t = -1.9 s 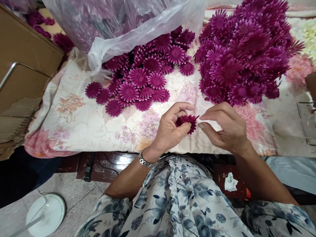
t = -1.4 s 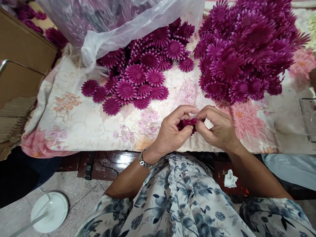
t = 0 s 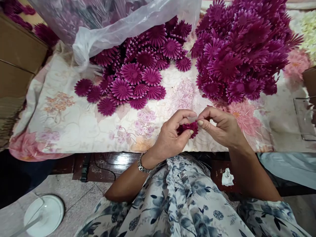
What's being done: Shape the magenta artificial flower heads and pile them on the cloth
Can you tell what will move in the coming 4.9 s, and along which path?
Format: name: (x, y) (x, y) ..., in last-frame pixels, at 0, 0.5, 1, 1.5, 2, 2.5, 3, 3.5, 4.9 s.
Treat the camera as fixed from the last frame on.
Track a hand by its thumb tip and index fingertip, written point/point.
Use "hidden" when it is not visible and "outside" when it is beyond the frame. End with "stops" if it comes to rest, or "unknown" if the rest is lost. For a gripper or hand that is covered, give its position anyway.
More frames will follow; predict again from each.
magenta flower head stack: (189, 128) (188, 128) (188, 130) (187, 129) (190, 126) (187, 121) (188, 124) stops
left hand: (192, 132)/(196, 118) (192, 130)/(193, 114) (194, 131)/(194, 116) (193, 129)/(189, 109) (189, 129)/(191, 112) (188, 127)/(188, 107) (186, 127)/(188, 108) (192, 126)/(190, 111) (186, 123)/(184, 117)
right hand: (197, 121)/(199, 125) (197, 123)/(197, 125) (194, 125)/(198, 128) (226, 105)/(223, 109) (237, 104)/(226, 96) (192, 125)/(190, 124) (193, 125)/(190, 128) (192, 126)/(190, 130) (194, 119)/(195, 124)

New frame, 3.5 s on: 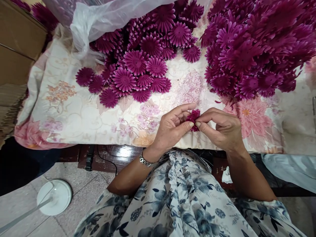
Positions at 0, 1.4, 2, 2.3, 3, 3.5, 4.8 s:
magenta flower head stack: (194, 120) (195, 122) (191, 118) (187, 116) (197, 115) (198, 104) (198, 115)
left hand: (199, 123)/(197, 106) (193, 118)/(191, 112) (193, 114)/(190, 107) (193, 119)/(193, 107) (190, 114)/(202, 104) (198, 102)/(201, 89) (193, 122)/(203, 109)
right hand: (199, 122)/(196, 126) (201, 115)/(202, 120) (199, 116)/(199, 118) (195, 119)/(195, 116) (212, 111)/(210, 114) (314, 19)/outside (201, 110)/(203, 117)

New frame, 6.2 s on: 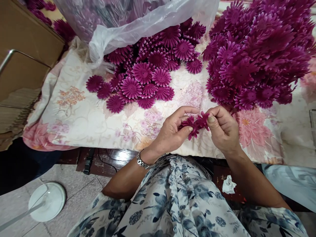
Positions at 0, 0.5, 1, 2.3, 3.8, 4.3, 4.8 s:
magenta flower head stack: (190, 126) (187, 129) (193, 125) (195, 134) (197, 131) (192, 130) (186, 129)
left hand: (196, 130)/(200, 114) (188, 131)/(187, 112) (194, 128)/(194, 112) (196, 131)/(196, 125) (190, 133)/(189, 133) (194, 133)/(194, 120) (195, 128)/(191, 121)

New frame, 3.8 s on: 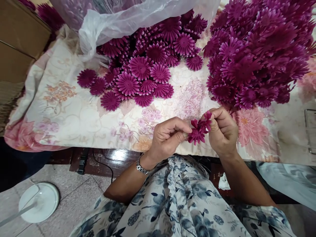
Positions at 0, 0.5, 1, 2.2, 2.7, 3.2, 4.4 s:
magenta flower head stack: (198, 130) (192, 129) (186, 129) (188, 137) (187, 134) (192, 129) (193, 142)
left hand: (191, 133)/(190, 133) (195, 132)/(195, 119) (195, 127)/(191, 120) (198, 139)/(201, 129) (200, 134)/(196, 116) (196, 130)/(194, 114) (202, 138)/(204, 120)
right hand: (208, 119)/(208, 123) (200, 125)/(201, 128) (191, 136)/(191, 125) (199, 133)/(199, 135) unknown

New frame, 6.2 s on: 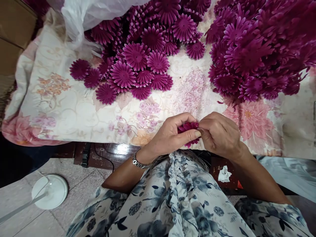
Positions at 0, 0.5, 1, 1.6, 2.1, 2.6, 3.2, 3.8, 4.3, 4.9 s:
magenta flower head stack: (189, 132) (193, 128) (199, 129) (197, 129) (199, 134) (201, 134) (197, 127) (197, 127) (195, 135) (205, 119)
left hand: (207, 137)/(197, 130) (211, 126)/(196, 131) (218, 127)/(202, 132) (211, 131)/(202, 135) (216, 137)/(202, 137) (219, 137)/(205, 136) (207, 126)/(201, 131) (208, 127)/(201, 132) (211, 130)/(203, 136) (211, 118)/(208, 118)
right hand: (199, 129)/(199, 133) (204, 118)/(205, 124) (212, 116)/(209, 126) (208, 123)/(207, 131) (209, 127)/(206, 135) (211, 125)/(206, 133) (210, 124)/(209, 126) (210, 122)/(209, 126) (268, 107)/(257, 111) (228, 106)/(219, 97)

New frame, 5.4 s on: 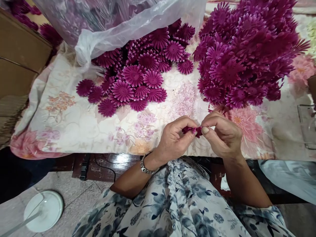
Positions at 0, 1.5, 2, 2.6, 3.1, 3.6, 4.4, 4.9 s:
magenta flower head stack: (193, 131) (191, 130) (194, 135) (196, 135) (196, 136) (193, 128) (187, 116) (187, 119)
left hand: (200, 130)/(199, 133) (198, 131)/(197, 131) (196, 135)/(198, 136) (197, 137)/(199, 136) (196, 137)/(196, 140) (196, 128)/(198, 127) (186, 117)/(182, 124) (186, 119)/(185, 129)
right hand: (202, 128)/(200, 133) (199, 129)/(198, 132) (199, 134)/(199, 135) (203, 134)/(200, 135) (199, 133)/(199, 136) (208, 128)/(202, 123) (192, 126)/(189, 121) (191, 126)/(189, 122)

